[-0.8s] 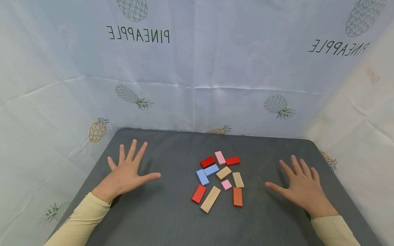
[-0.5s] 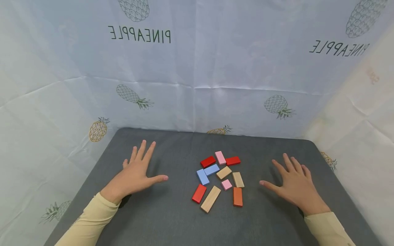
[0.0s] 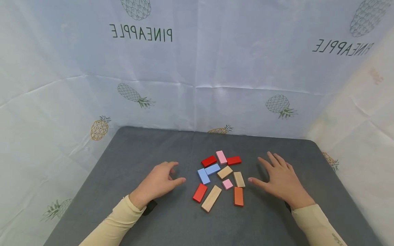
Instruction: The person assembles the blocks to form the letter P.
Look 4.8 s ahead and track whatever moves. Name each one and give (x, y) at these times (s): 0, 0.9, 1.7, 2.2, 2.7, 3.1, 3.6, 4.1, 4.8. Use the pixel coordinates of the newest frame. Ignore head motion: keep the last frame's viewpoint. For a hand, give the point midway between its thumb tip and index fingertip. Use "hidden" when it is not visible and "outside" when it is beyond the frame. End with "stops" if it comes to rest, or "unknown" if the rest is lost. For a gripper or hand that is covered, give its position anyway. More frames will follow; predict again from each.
light red block: (200, 193) (201, 191) (188, 192) (179, 191) (181, 193) (178, 198) (178, 200) (177, 202) (175, 207)
light blue block: (204, 176) (204, 176) (204, 176) (202, 176) (199, 175) (190, 176) (182, 182) (179, 186) (177, 190)
left hand: (181, 174) (201, 194) (186, 196) (175, 196) (178, 197) (176, 202) (175, 207) (173, 209) (173, 211)
right hand: (256, 171) (228, 176) (207, 174) (199, 178) (196, 177) (186, 178) (179, 184) (177, 188) (175, 193)

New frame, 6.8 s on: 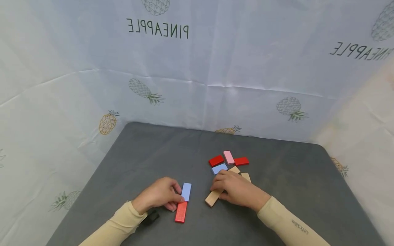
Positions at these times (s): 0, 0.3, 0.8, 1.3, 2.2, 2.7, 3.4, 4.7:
long plain wooden block: (214, 196) (206, 186) (195, 174) (189, 176) (189, 176) (190, 178) (191, 174) (191, 174)
left hand: (181, 202) (181, 202) (181, 201) (181, 201) (183, 214) (185, 217) (186, 211) (189, 204)
right hand: (215, 196) (207, 186) (196, 174) (189, 175) (189, 175) (188, 183) (200, 171) (245, 200)

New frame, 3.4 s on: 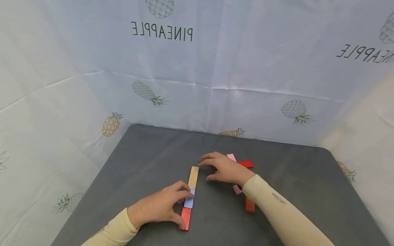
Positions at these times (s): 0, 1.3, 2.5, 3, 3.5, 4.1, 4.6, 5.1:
orange block: (250, 205) (252, 201) (222, 170) (203, 159) (197, 158) (196, 160) stops
left hand: (189, 215) (191, 208) stops
right hand: (203, 175) (250, 204) (220, 173) (201, 161) (195, 161) (193, 161) (209, 160) (220, 165)

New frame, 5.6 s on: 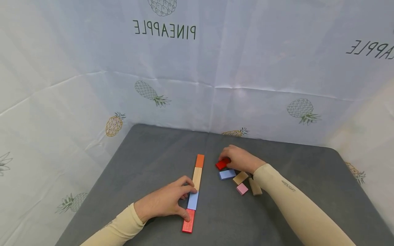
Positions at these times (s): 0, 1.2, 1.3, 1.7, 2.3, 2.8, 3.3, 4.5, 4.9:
dark red block: (222, 164) (203, 150) stops
pink rectangular block: (236, 157) (236, 157) (236, 157) (236, 157) (236, 157) (236, 157) (236, 157) (234, 157) (222, 155)
right hand: (224, 165) (203, 149) (203, 150) (202, 150) (202, 151) (207, 147) (244, 159) (233, 160) (222, 157)

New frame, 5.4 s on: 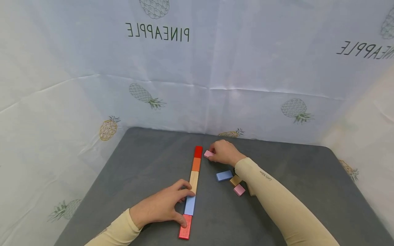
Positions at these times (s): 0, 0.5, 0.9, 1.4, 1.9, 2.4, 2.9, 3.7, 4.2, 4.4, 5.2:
light blue block: (224, 176) (224, 176) (224, 176) (224, 176) (224, 176) (225, 175) (225, 172) (224, 158) stops
right hand: (209, 158) (207, 156) (207, 156) (208, 154) (228, 163) (226, 177) (226, 175) (225, 161) (224, 159) (224, 158) (232, 160)

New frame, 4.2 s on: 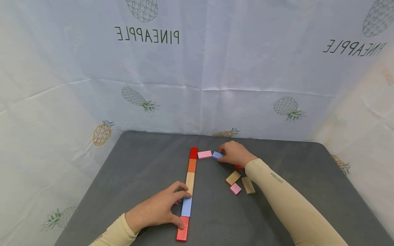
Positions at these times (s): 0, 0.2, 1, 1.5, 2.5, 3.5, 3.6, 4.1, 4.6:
dark red block: (239, 167) (239, 167) (239, 167) (242, 164) (233, 162) stops
right hand: (219, 159) (219, 158) (227, 160) (240, 167) (234, 166) (233, 164) (233, 164) (232, 163) (236, 176)

